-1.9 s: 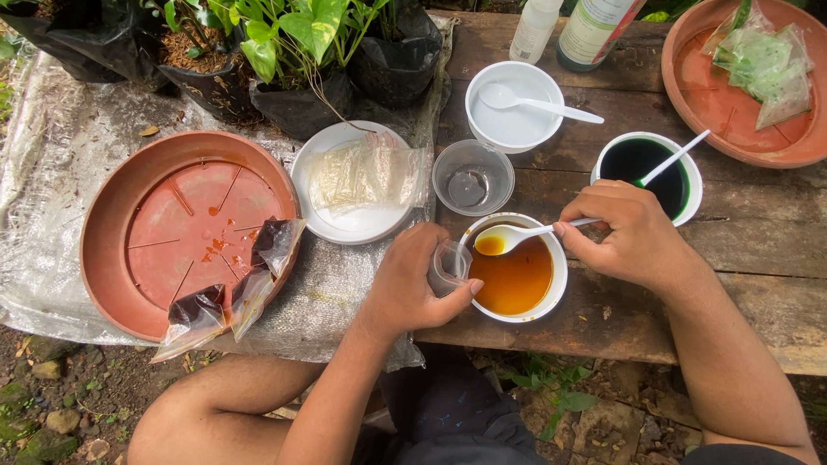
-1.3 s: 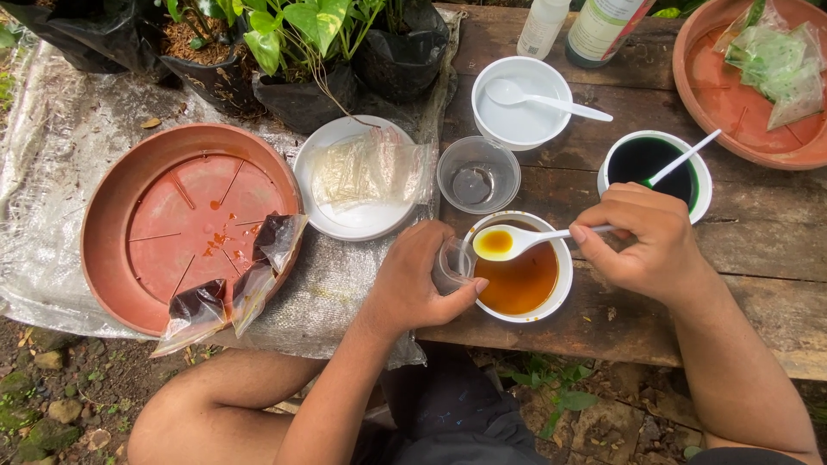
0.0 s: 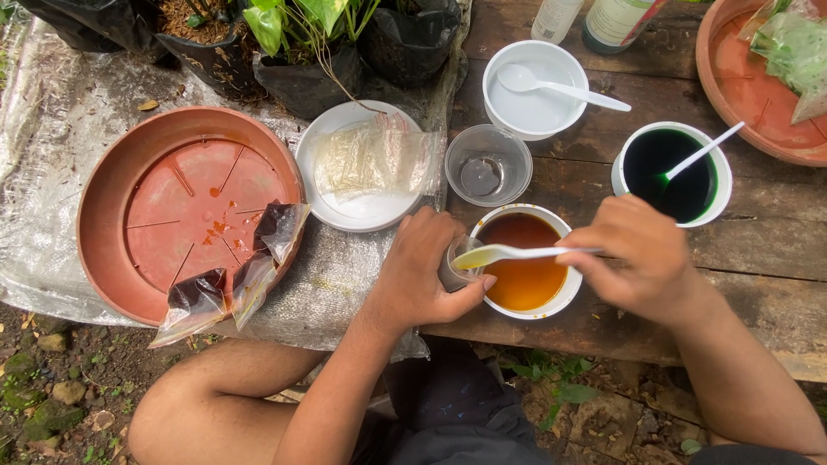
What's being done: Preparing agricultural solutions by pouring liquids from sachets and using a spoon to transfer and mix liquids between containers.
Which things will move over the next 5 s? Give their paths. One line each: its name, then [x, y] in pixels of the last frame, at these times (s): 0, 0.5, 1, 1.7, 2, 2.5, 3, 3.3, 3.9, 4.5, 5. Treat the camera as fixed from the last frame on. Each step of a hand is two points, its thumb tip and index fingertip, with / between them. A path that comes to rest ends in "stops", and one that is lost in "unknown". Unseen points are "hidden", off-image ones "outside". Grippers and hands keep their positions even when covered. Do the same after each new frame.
white plastic spoon: [517, 254] [560, 228] [550, 233] [534, 249] [534, 251] [541, 244] [536, 241] [516, 252] [496, 260] [565, 243] [537, 246]
right hand: [562, 258]/[558, 254] [600, 221]/[601, 223] [586, 224]/[588, 226] [563, 239]/[565, 239] [561, 241]/[562, 241] [576, 232]/[577, 234] [577, 235]/[577, 231] [554, 250]/[557, 245] [536, 268]/[542, 255] [612, 233]/[608, 226] [456, 406]/[420, 395]

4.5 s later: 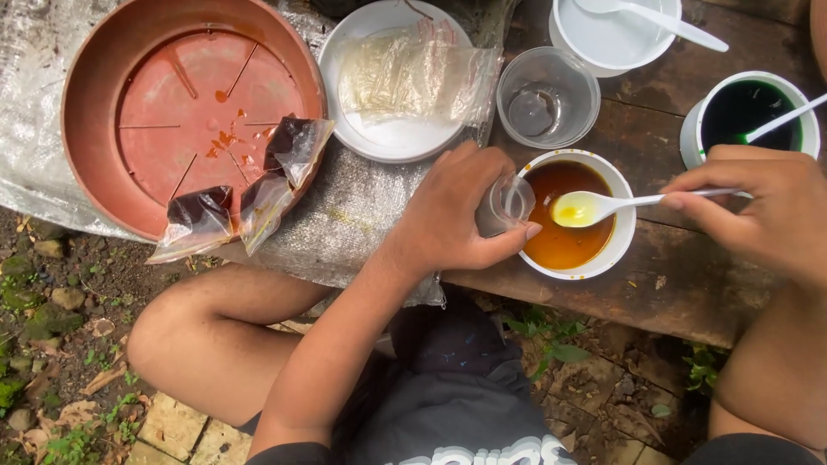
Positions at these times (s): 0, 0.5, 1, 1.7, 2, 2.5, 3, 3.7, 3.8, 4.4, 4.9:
white plastic spoon: [625, 203] [591, 203] [591, 203] [591, 203] [591, 203] [584, 201] [580, 194] [599, 189] [608, 185] [565, 204] [562, 209]
right hand: [669, 199]/[664, 190] [465, 358]/[430, 344] [400, 335]/[387, 301] [598, 378]/[573, 360] [634, 183]/[654, 147] [600, 195]/[630, 184] [603, 189]/[630, 184] [625, 176]/[658, 181] [637, 175]/[668, 181] [590, 208]/[612, 205] [586, 210]/[602, 203]

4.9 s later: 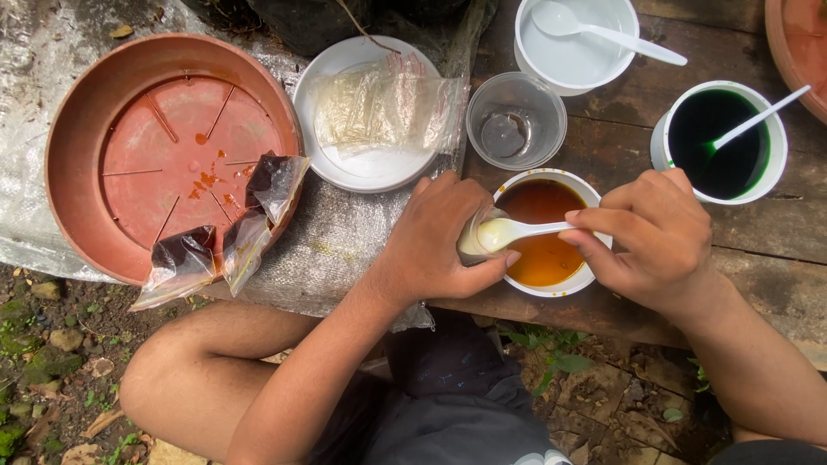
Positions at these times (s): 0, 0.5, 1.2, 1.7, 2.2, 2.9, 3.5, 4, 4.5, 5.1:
white plastic spoon: [535, 229] [582, 193] [567, 196] [567, 198] [565, 198] [565, 198] [566, 198] [565, 197] [566, 198] [576, 200]
right hand: [562, 227]/[577, 219] [617, 182]/[629, 192] [592, 188]/[615, 191] [588, 190]/[611, 194] [587, 190]/[609, 194] [585, 189]/[610, 194] [592, 185]/[617, 192] [592, 185]/[618, 190] [594, 187]/[620, 191] [608, 189]/[633, 196]

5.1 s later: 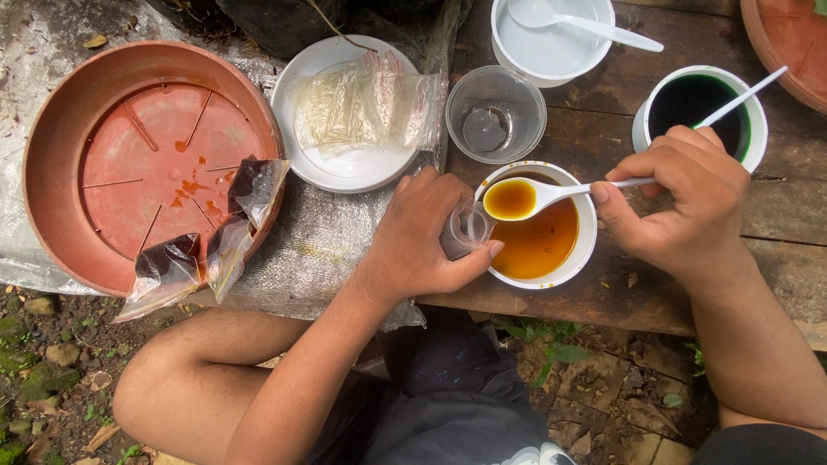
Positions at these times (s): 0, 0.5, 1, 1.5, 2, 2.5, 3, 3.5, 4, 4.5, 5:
white plastic spoon: [558, 192] [536, 212] [518, 222] [527, 218] [567, 182] [558, 189] [559, 190] [568, 187] [556, 205] [528, 217] [522, 219]
right hand: [591, 180]/[617, 186] [572, 198]/[595, 205] [536, 225]/[567, 218] [560, 214]/[582, 213] [597, 169]/[622, 178] [582, 177]/[609, 182] [583, 178]/[611, 182] [600, 169]/[626, 179] [589, 186]/[616, 196] [552, 208]/[582, 209] [541, 224]/[574, 214]

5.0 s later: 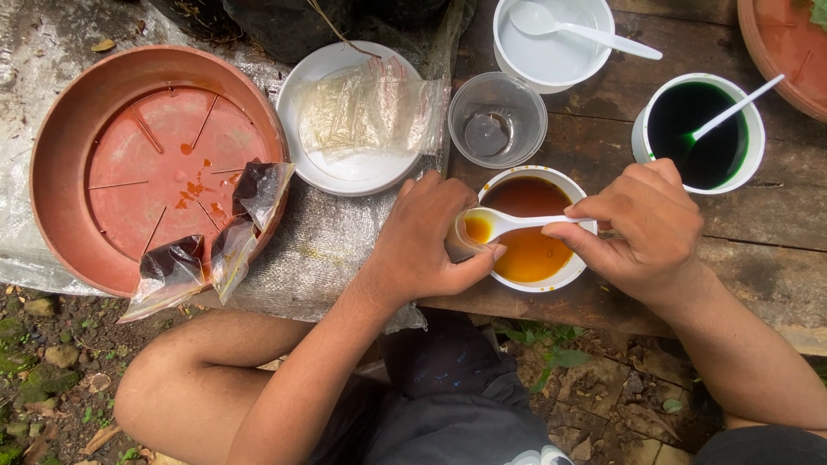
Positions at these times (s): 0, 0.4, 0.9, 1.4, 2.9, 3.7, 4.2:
white plastic spoon: [523, 222] [519, 228] [577, 189] [575, 187] [559, 190] [574, 196] [535, 220]
small clear plastic sachet: [469, 235] [469, 235] [448, 222] [436, 221] [466, 228] stops
left hand: [499, 249]/[469, 216] [498, 250]/[469, 217] [480, 240]/[455, 214] [470, 236]/[448, 207] [497, 249]/[470, 220] [506, 252]/[478, 209] [508, 253]/[485, 208]
right hand: [542, 227]/[574, 217] [534, 234]/[571, 226] [612, 190]/[634, 184] [612, 172]/[629, 181] [583, 181]/[614, 191] [609, 179]/[630, 195] [562, 210]/[587, 216]

